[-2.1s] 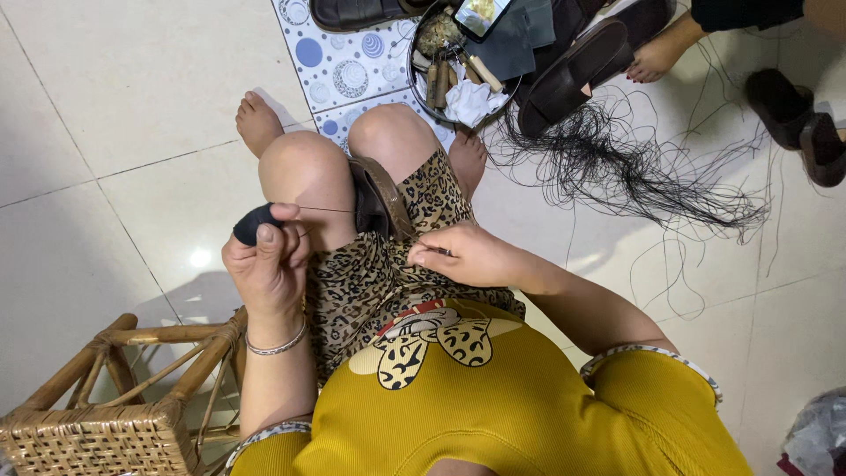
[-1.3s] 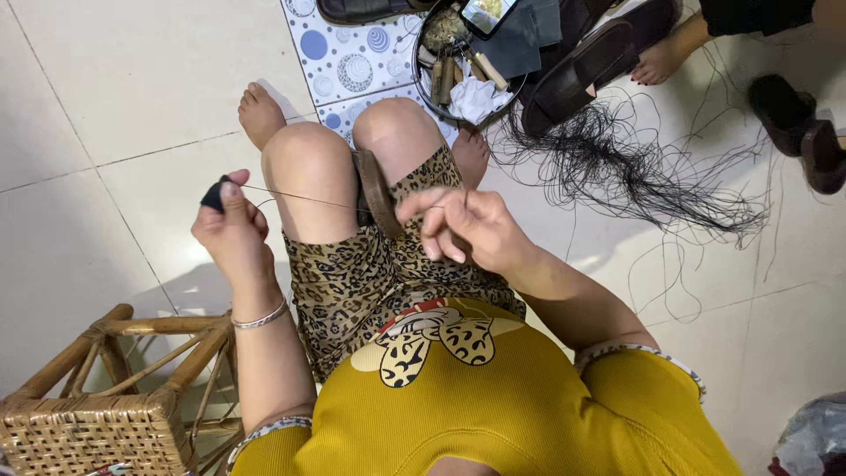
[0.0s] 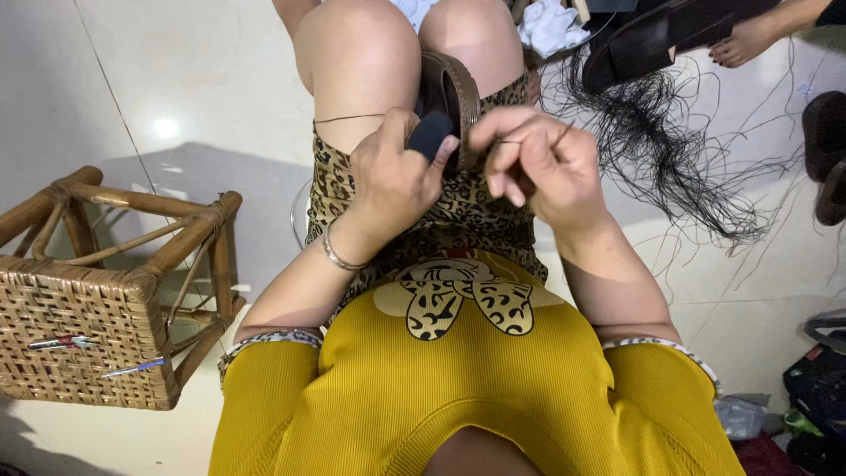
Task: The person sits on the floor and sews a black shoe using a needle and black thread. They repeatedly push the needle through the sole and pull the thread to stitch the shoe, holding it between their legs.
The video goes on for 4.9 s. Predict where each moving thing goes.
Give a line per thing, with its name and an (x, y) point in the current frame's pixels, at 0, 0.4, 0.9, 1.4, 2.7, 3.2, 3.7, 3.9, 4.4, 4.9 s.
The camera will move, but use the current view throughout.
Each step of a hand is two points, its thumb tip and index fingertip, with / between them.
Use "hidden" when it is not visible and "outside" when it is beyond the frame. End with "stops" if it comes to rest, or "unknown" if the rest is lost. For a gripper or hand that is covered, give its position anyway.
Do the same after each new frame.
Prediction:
dark slipper with brown sole: (448, 100) (455, 99) (451, 109) (478, 91) (461, 99) (441, 74) (446, 96) (450, 99) (438, 97) (446, 94)
wooden-handled stitching awl: hidden hidden hidden (564, 128) (642, 154) (597, 142) (561, 133) (549, 129) (520, 110) (557, 108)
strand of black thread: (354, 118) (342, 106) (356, 121) (334, 105) (329, 122) (315, 119) (362, 108) (381, 114) (426, 128) (341, 96)
left hand: (451, 144)/(419, 163) (466, 144)/(469, 113) (216, 87)/(197, 83) (501, 157)/(448, 120) (457, 123)/(456, 68) (435, 162)/(424, 165) (308, 100)/(296, 78) (469, 220)/(437, 219) (410, 114)/(365, 159) (208, 48)/(227, 72)
right hand: (533, 140)/(507, 172) (531, 134)/(507, 154) (534, 167)/(515, 133) (562, 152)/(518, 110) (602, 177)/(595, 117) (480, 169)/(474, 158) unknown

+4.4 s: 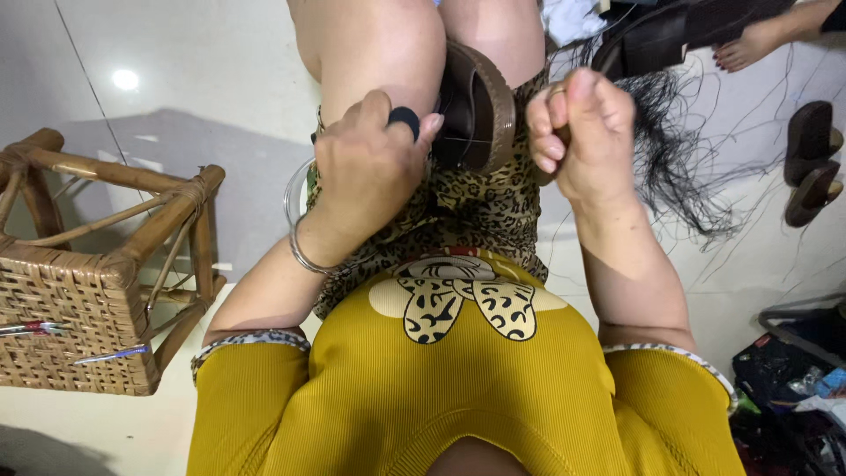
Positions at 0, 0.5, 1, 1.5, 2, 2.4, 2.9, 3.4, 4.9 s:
dark slipper with brown sole: (473, 108) (482, 107) (499, 107) (514, 110) (497, 109) (497, 111) (493, 99) (480, 119) hidden
wooden-handled stitching awl: (560, 132) (606, 139) (594, 135) (560, 124) (534, 130) (623, 156) (602, 156) (563, 156) (594, 194)
strand of black thread: (457, 140) (357, 89) (350, 86) (355, 98) (357, 116) (353, 119) (331, 118) (422, 103) (343, 113)
left hand: (439, 123)/(386, 165) (210, 27)/(232, 55) (517, 172)/(477, 91) (523, 158)/(476, 111) (490, 133)/(489, 124) (487, 122)/(468, 147) (472, 169)/(450, 174) (336, 130)/(395, 122) (490, 157)/(529, 135)
right hand: (582, 80)/(561, 121) (599, 154)/(600, 92) (589, 160)/(547, 126) (540, 141)/(555, 103) (555, 138)/(546, 119) (588, 169)/(574, 146) (607, 127)/(609, 111) (529, 157)/(530, 118) (558, 163)/(578, 123)

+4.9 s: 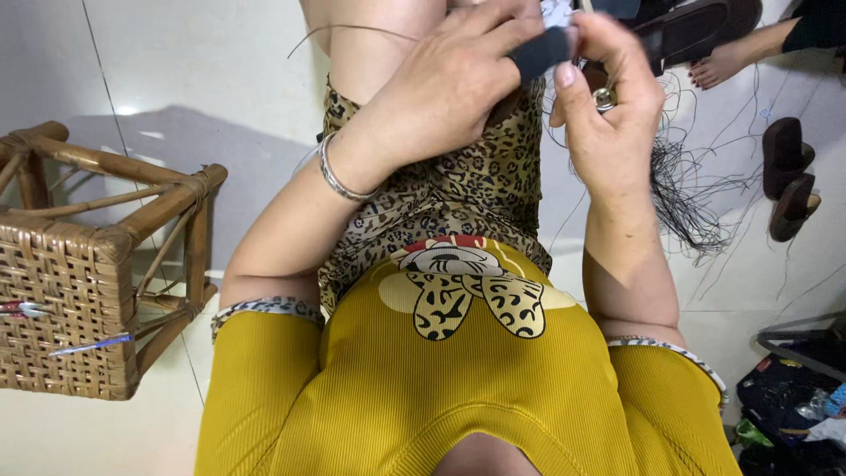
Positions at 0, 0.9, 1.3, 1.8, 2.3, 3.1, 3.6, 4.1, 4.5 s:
dark slipper with brown sole: hidden (485, 58) (474, 61) (493, 55) (506, 49) (485, 25) (487, 6) (496, 25) (488, 4)
wooden-handled stitching awl: (603, 98) (648, 16) (634, 68) (624, 108) (592, 98) (538, 80) (548, 87) (652, 91) (600, 117)
strand of black thread: (364, 29) (382, 39) (306, 60) (376, 78) (359, 69) (360, 64) (350, 54) (357, 72) (545, 92)
left hand: (500, 87)/(538, 53) (260, 4)/(285, 29) (430, 110)/(383, 40) (294, 78)/(266, 57) (523, 134)/(476, 80) (492, 113)/(458, 114) (485, 60)/(495, 54) (489, 49)/(481, 55) (455, 26)/(443, 18)
right hand: (568, 67)/(584, 28) (565, 37)/outside (521, 111)/(540, 51) (607, 99)/(662, 30) (577, 120)/(544, 88) (535, 99)/(546, 69) (533, 94)/(544, 73) (614, 106)/(601, 82) (567, 127)/(561, 138)

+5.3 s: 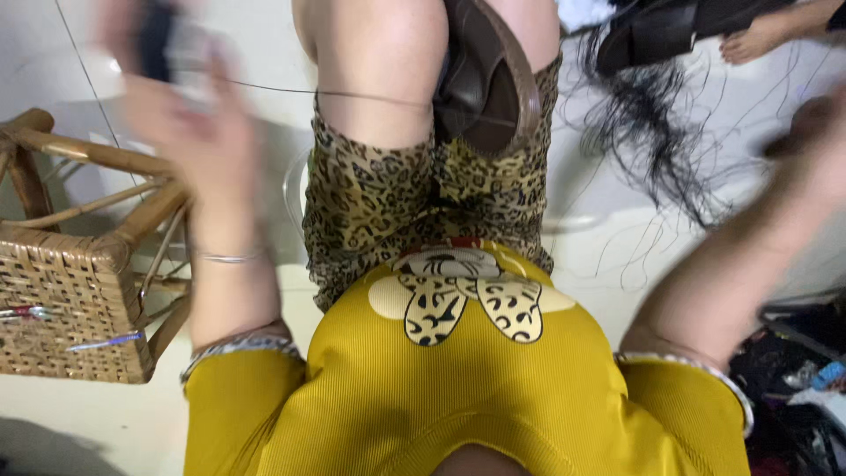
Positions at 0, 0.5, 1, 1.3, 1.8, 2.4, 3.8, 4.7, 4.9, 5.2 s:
dark slipper with brown sole: (486, 79) (479, 71) (473, 41) (484, 80) (512, 80) (493, 73) (483, 76) (472, 119) (468, 126) (477, 132)
wooden-handled stitching awl: (798, 140) (603, 171) (643, 153) (602, 131) (617, 120) (556, 112) hidden hidden (558, 212) (574, 201)
strand of black thread: (344, 94) (553, 152) (357, 104) (356, 103) (352, 105) (344, 109) (397, 98) hidden hidden hidden
left hand: (212, 54)/(163, 30) (469, 134)/(424, 90) (520, 152)/(505, 95) (162, 37)/(157, 62) (534, 170)/(483, 122) (452, 137)/(473, 105) (308, 113)/(349, 58) (499, 274)/(480, 260) (468, 195)/(418, 173) (481, 154)/(430, 172)
right hand: outside/(837, 32) (587, 166)/(543, 177) (568, 143)/(571, 124) (592, 151)/(578, 106) (620, 143)/(563, 108) (547, 125)/(562, 93) (814, 65)/outside (504, 207)/(508, 166) (514, 205)/(510, 201) (561, 137)/(554, 173)

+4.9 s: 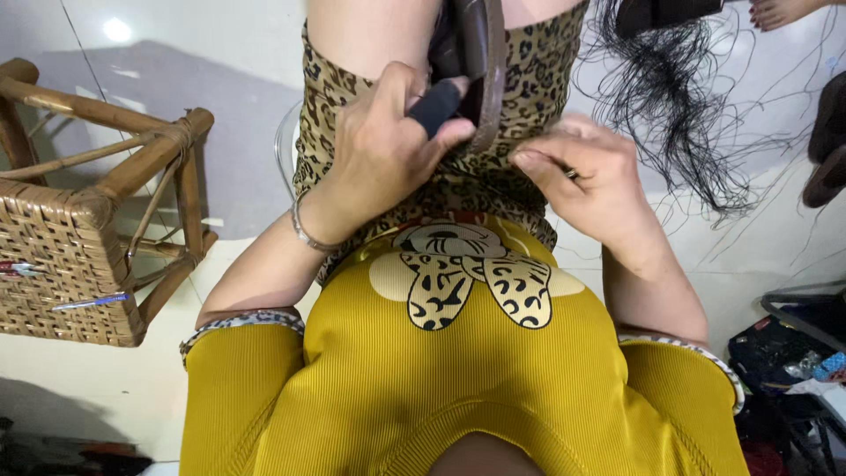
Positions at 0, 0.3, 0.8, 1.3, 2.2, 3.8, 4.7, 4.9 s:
dark slipper with brown sole: (473, 66) (483, 73) (477, 76) (488, 82) (476, 72) (458, 68) (461, 65) (477, 70)
wooden-handled stitching awl: (568, 171) (588, 156) (629, 125) (571, 136) (521, 117) hidden (620, 91) (601, 125)
strand of black thread: hidden hidden (370, 104) (475, 128) hidden hidden (369, 94) (368, 99)
left hand: (470, 140)/(415, 117) (486, 98)/(430, 119) (157, 10)/(158, 38) (488, 183)/(494, 56) (478, 186)/(459, 201) (407, 162)/(425, 169) (274, 67)/(297, 91) (161, 25)/(148, 50)
right hand: (521, 162)/(516, 158) (579, 78)/(567, 123) (597, 137)/(599, 92) (551, 157)/(523, 132) (532, 132)/(533, 100) unknown

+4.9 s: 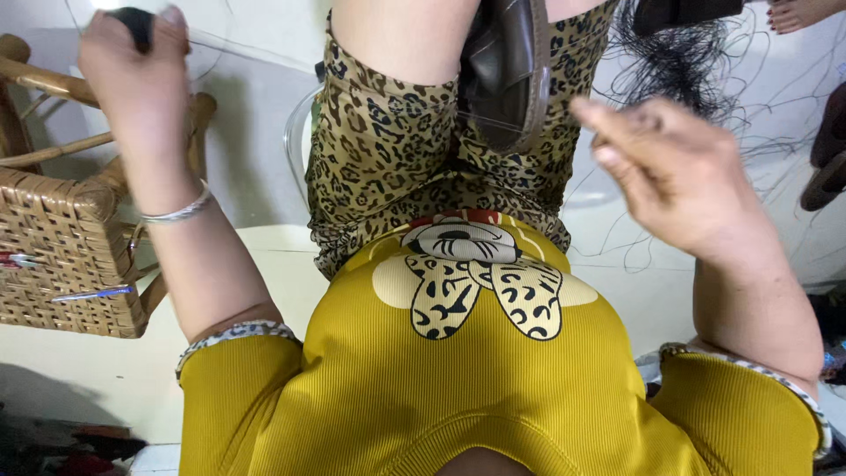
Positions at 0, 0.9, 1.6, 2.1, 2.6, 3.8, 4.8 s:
wooden-handled stitching awl: (634, 139) (545, 114) (598, 157) hidden hidden (615, 126) (559, 112)
strand of black thread: (383, 98) hidden hidden (557, 180) (482, 171) (317, 78) (364, 93)
left hand: (169, 16)/(155, 42) (535, 160)/(522, 41) (501, 121)/(486, 137) (482, 113)/(486, 65) (432, 184)/(411, 198) (177, 30)/(162, 46) (507, 147)/(495, 156)
right hand: (599, 158)/(587, 120) (552, 121)/(567, 111) (632, 166)/(604, 132) (567, 205)/(549, 200) (828, 31)/outside (590, 147)/(569, 110) (556, 129)/(563, 99)

